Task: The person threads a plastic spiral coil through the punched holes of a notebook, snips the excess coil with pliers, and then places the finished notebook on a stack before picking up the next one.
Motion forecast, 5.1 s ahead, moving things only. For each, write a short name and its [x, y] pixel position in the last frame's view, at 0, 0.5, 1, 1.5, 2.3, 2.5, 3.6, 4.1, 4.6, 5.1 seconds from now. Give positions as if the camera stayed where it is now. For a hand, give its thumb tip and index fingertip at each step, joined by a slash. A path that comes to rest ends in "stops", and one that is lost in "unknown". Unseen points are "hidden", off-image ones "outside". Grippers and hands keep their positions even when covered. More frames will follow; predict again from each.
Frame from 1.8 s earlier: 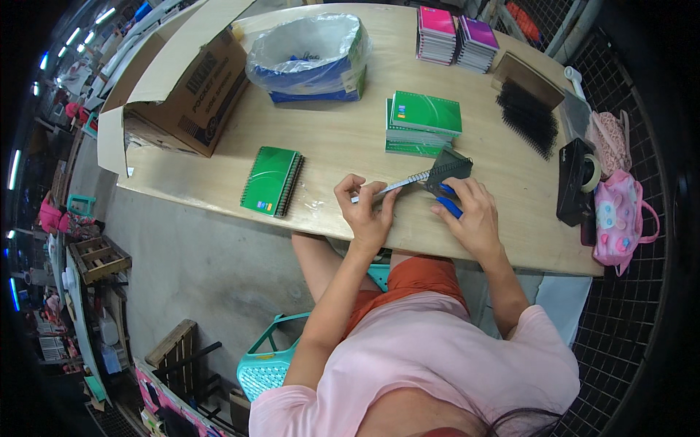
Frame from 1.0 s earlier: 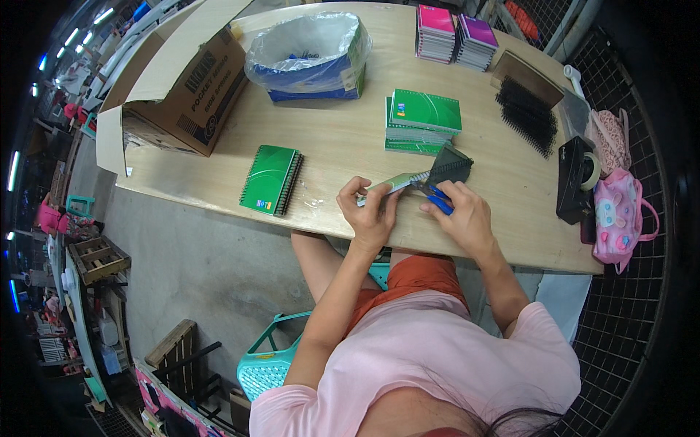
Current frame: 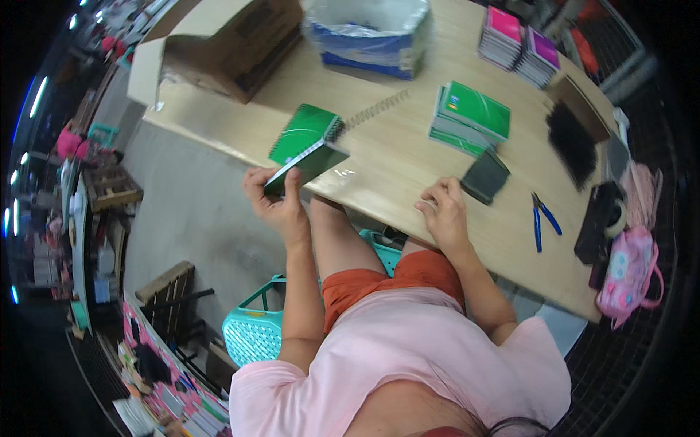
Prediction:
green pocket notebook: [308, 167] [289, 223] [381, 205] [402, 186] [419, 183] [427, 187] [429, 193] stops
black spiral coil: [370, 113] [332, 177] [435, 196] [442, 185] [474, 194] [480, 203] [465, 211] [454, 191] [441, 192] [436, 179]
dark green rubber pad: [485, 177] [485, 177] [485, 177] [485, 177] [485, 177] [482, 180] [470, 179] [463, 171] [444, 161] [438, 178]
left hand: [295, 170]/[277, 177] [286, 221]/[266, 226] [385, 205]/[365, 196] [411, 187]/[391, 173] [421, 185]/[407, 173] [428, 188]/[416, 174] [430, 194]/[413, 170] [402, 178]/[396, 164] [403, 181]/[394, 161] [401, 180]/[393, 150]
right hand: [420, 208]/[425, 202] [440, 89]/[445, 91] [396, 14]/[391, 0] [478, 136]/[477, 100] [522, 143]/[525, 132] [496, 192]/[500, 170] [475, 172]/[448, 170] [460, 171]/[438, 171] [437, 160]/[423, 159] [448, 190]/[451, 172]

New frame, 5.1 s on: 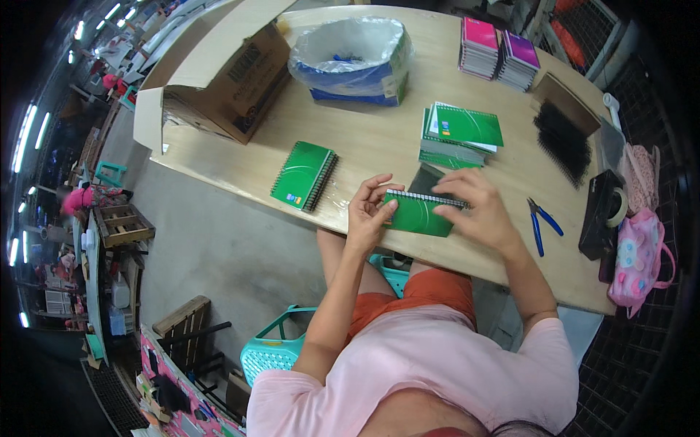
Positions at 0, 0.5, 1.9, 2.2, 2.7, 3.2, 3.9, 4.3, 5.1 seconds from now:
green pocket notebook: [421, 213] [413, 215] [418, 236] [416, 237] [414, 240] [414, 240] [400, 214] [395, 216] [407, 244]
black spiral coil: [429, 198] [417, 200] [428, 222] [426, 223] [425, 226] [424, 224] [405, 189] [398, 200] [416, 233]
blue-handled pliers: [540, 220] [540, 220] [421, 206] [415, 206] [414, 206] [422, 209] [425, 195] [413, 199] [420, 191]
left hand: [397, 203]/[387, 175] [400, 208]/[384, 177] [390, 216]/[371, 187] [390, 217]/[371, 187] [392, 216]/[371, 188] [390, 216]/[362, 191] [396, 213]/[393, 198] [381, 197]/[372, 184] [392, 208]/[389, 176]
right hand: [440, 207]/[441, 189] [408, 205]/[415, 197] [431, 214]/[426, 186] [426, 203]/[418, 189] [427, 202]/[417, 191] [427, 225]/[422, 197] [415, 214]/[416, 185] [405, 220]/[401, 189] [424, 194]/[418, 172]

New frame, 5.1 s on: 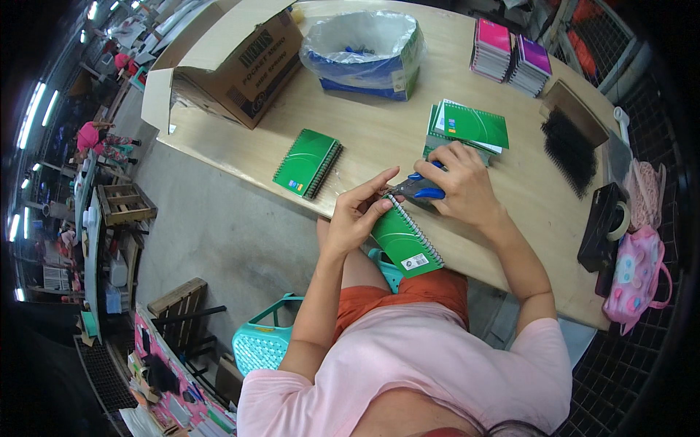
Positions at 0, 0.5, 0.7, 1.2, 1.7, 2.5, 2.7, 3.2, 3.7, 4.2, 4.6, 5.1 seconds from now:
green pocket notebook: [405, 238] [401, 234] [402, 234] [406, 214] [388, 36] [306, 149] [309, 155] [313, 157] [311, 158] [306, 161] [312, 160] [312, 160]
black spiral coil: [415, 228] [410, 222] [412, 223] [417, 198] [390, 51] [342, 136] [327, 164] stops
blue-handled pliers: [421, 186] [425, 181] [423, 186] [452, 177] [541, 181] [538, 182] [535, 180] [532, 181] [534, 181] [433, 214] [430, 214] [551, 213]
dark green rubber pad: [417, 191] [417, 191] [417, 191] [417, 191] [417, 191] [417, 191] [417, 191] [417, 191] [417, 191] [417, 191] [431, 184] [561, 201]
left hand: [393, 201]/[392, 169] [391, 203]/[387, 173] [392, 202]/[388, 173] [387, 177]/[382, 155] [363, 19]/[356, 22] [289, 176]/[296, 162] [321, 190]/[311, 174] [319, 184]/[303, 156] [319, 181]/[300, 154] [295, 177]/[266, 182] [320, 167]/[279, 163] [455, 112]/[434, 98]
right hand: [426, 189]/[421, 167] [434, 183]/[421, 157] [427, 187]/[417, 164] [445, 195]/[442, 160] [528, 186]/[516, 165] [543, 183]/[529, 161] [539, 184]/[526, 162] [532, 185]/[520, 165] [532, 185]/[522, 166] [440, 217]/[440, 191] [430, 217]/[429, 200] [546, 221]/[555, 208]

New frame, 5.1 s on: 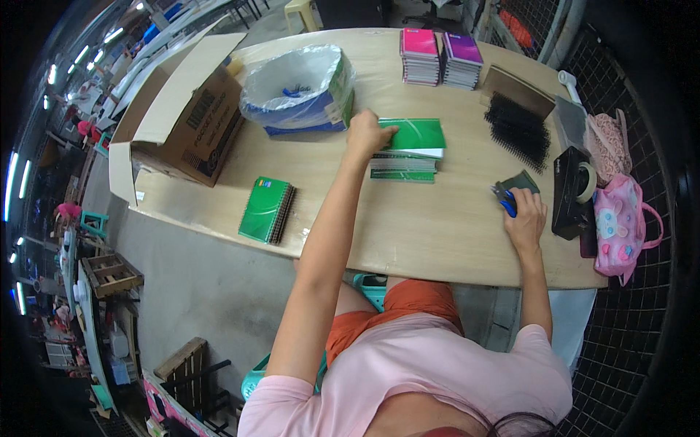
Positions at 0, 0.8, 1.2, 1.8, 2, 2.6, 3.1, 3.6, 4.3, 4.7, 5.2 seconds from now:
blue-handled pliers: [507, 201] [492, 218] stops
dark green rubber pad: [517, 186] [534, 197] [534, 197] [534, 197] [534, 197] [534, 197] [534, 197] [534, 197] [534, 197] [508, 184] [418, 214]
green pocket notebook: [411, 135] [410, 210] [406, 209] [391, 209] [392, 211] [392, 211] [391, 209] [390, 210] [381, 212] [385, 219] [381, 220]
black spiral coil: hidden hidden hidden [516, 159] [494, 159] [454, 202] [450, 203] [455, 206] [444, 205] [442, 230] [440, 234]
left hand: [397, 128]/[375, 120] [385, 210]/[390, 188] [391, 210]/[392, 198] [379, 210]/[376, 202] [387, 211]/[379, 204] [387, 210]/[377, 203] [387, 208]/[375, 203] [386, 209]/[375, 203] [377, 214]/[368, 207] [392, 222]/[372, 209] [390, 223]/[370, 210]
right hand: [511, 208]/[516, 192] [431, 200]/[435, 184] [440, 194]/[433, 191] [502, 158]/[508, 151] [483, 165]/[483, 156] [438, 209]/[435, 202] [433, 213]/[428, 200] [423, 211]/[425, 201] [471, 188]/[485, 167] [503, 199]/[505, 175] [429, 218]/[411, 211]

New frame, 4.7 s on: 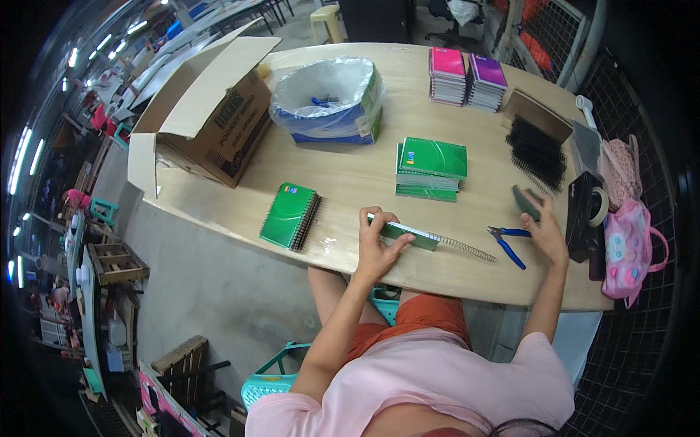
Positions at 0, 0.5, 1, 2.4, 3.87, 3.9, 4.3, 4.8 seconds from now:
blue-handled pliers: [506, 239] [506, 239] [506, 239] [506, 239] [418, 217] [409, 217] [391, 220] [414, 205]
dark green rubber pad: [526, 203] [444, 229] [434, 220] [508, 183] [510, 204] stops
green pocket notebook: [406, 233] [402, 233] [411, 237] [414, 240] [406, 244] [406, 245] [406, 251] [400, 239]
black spiral coil: [459, 246] [458, 250] [448, 246] [424, 227] [413, 225] [414, 227] [416, 237] [405, 223]
left hand: [412, 236]/[393, 223] [409, 237]/[391, 223] [411, 237]/[389, 220] [387, 230]/[373, 205] [380, 229]/[358, 200] [380, 230]/[358, 201] [378, 233]/[355, 203] [372, 229]/[342, 203]
right hand: [519, 218]/[521, 195] [449, 234]/[431, 226] [439, 219]/[424, 210] [506, 192]/[511, 173] [431, 222]/[421, 190] [427, 223]/[415, 193] [409, 222]/[395, 207] [422, 215]/[412, 188]

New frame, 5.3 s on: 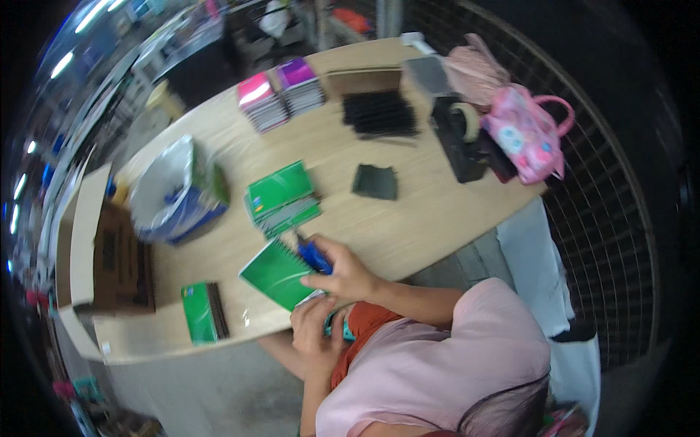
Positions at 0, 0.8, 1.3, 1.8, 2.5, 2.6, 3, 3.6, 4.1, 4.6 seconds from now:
blue-handled pliers: [312, 253] [307, 285] [298, 264] [315, 265] stops
green pocket notebook: [280, 274] [303, 308] [291, 307] [234, 320] [222, 324] [220, 323] [213, 329] [217, 318] [212, 315] [240, 291]
black spiral coil: [293, 252] [293, 293] [289, 292] [221, 306] [206, 308] [202, 306] [196, 313] [200, 301] [193, 298] [223, 273]
left hand: [334, 315]/[323, 308] [268, 294]/[263, 283] [257, 292]/[254, 281] [193, 316]/[191, 304] [178, 323]/[171, 307] [176, 324]/[170, 309] [177, 334]/[166, 318] [180, 325]/[169, 310] [177, 323]/[167, 308] [205, 293]/[192, 280]
right hand: [304, 281]/[298, 252] [311, 303]/[301, 276] [306, 280]/[307, 255] [545, 249]/[561, 260] [572, 292]/[565, 320] [574, 290]/[566, 322] [568, 301]/[569, 328] [565, 299]/[558, 309] [566, 287]/[563, 311] [556, 333]/[558, 361]

